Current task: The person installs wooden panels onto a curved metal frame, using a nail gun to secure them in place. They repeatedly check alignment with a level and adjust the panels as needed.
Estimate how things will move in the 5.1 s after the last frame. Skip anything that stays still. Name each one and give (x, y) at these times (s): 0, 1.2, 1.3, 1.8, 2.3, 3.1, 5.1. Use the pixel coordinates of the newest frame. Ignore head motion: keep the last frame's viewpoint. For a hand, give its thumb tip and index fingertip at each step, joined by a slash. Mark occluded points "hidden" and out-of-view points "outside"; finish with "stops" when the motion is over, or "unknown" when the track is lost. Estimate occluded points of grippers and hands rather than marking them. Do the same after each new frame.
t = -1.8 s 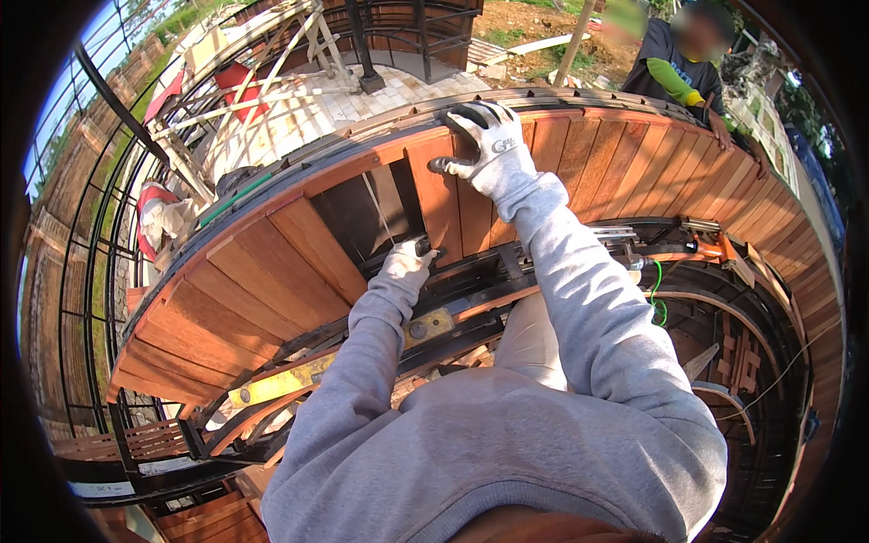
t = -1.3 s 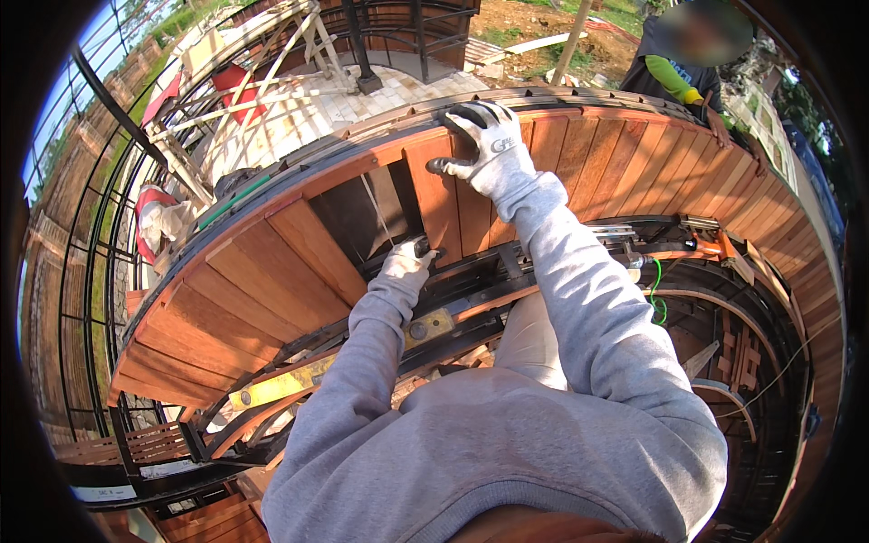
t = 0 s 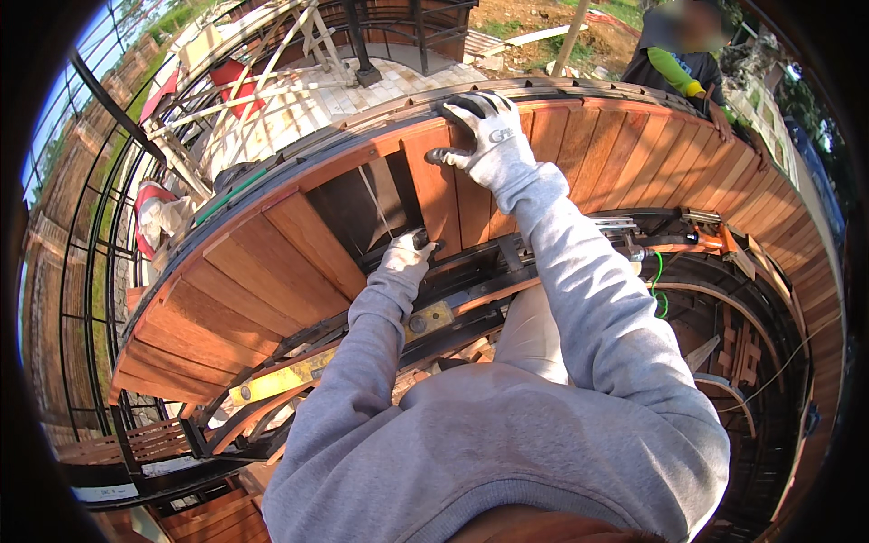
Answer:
yellow spirit level: (320, 364) (320, 364) (320, 364) (320, 364) (320, 364) (330, 365) (294, 207)
left hand: (432, 246)/(428, 233) (541, 369)/(526, 353) (575, 423)/(569, 401) (456, 392)/(472, 374) (328, 363)/(346, 371) (369, 357)/(363, 361) (321, 202)/(271, 180)
right hand: (434, 160)/(445, 106) (441, 155)/(450, 104) (444, 149)/(450, 101) (448, 145)/(452, 98) (447, 145)/(452, 98) (446, 140)/(450, 99) (427, 165)/(440, 110)

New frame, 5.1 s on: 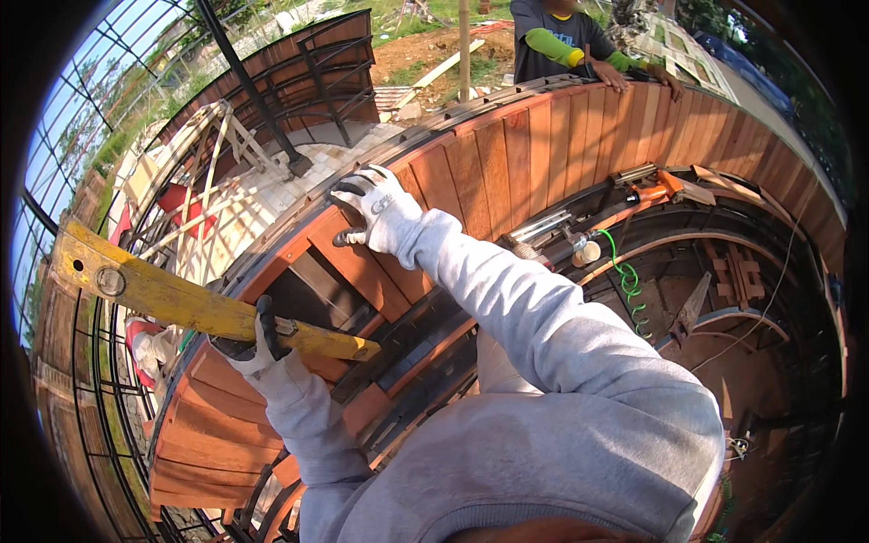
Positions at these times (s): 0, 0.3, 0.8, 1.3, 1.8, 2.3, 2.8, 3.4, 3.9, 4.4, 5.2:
yellow spirit level: (238, 320) (258, 285) (266, 262) (284, 258) (293, 247) stops
left hand: (262, 307)/(220, 301) (284, 282)/(247, 275) (301, 261)/(269, 257) (340, 287)/(329, 276) (339, 286)/(331, 265) (365, 288)/(348, 275) (382, 303)/(367, 296) (384, 298)/(374, 297) stops

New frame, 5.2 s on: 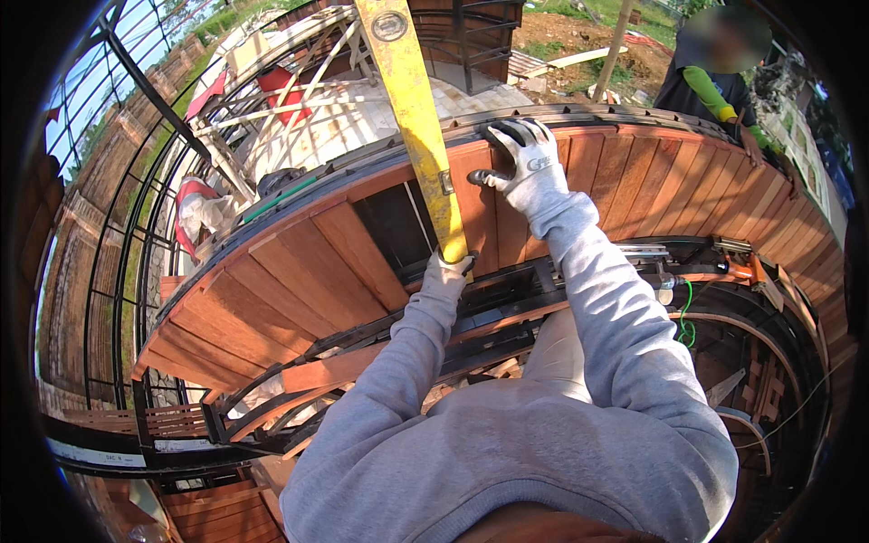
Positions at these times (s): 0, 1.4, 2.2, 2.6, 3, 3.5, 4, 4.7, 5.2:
yellow spirit level: (429, 163) (435, 163) (429, 159) (428, 161) (428, 161) (429, 164) (431, 164) (429, 165) (434, 182)
left hand: (473, 250)/(463, 249) (471, 259)/(463, 254) (474, 255)/(463, 250) (470, 257)/(459, 253) (474, 259)/(462, 252) (474, 260)/(459, 247) (464, 249)/(458, 234) (432, 243)/(433, 226) (426, 224)/(421, 203)

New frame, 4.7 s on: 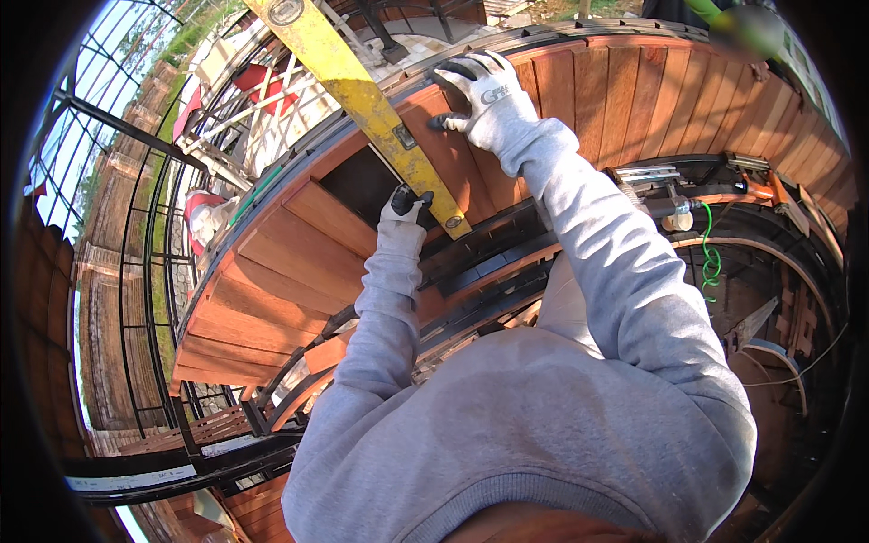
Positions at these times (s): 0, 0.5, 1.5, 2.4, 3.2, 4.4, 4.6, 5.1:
yellow spirit level: (383, 125) (359, 148) (341, 356) (393, 320) (342, 336) stops
left hand: (421, 199)/(419, 182) (400, 184)/(391, 164) (363, 368)/(346, 337) (365, 357)/(352, 323) (472, 212)/(459, 197) (471, 213)/(455, 203) stops
right hand: (439, 120)/(438, 68) (439, 117)/(439, 65) (455, 105)/(447, 59) (436, 126)/(439, 72) (439, 121)/(440, 69) (440, 123)/(441, 70) (440, 124)/(441, 71) (434, 130)/(440, 73)

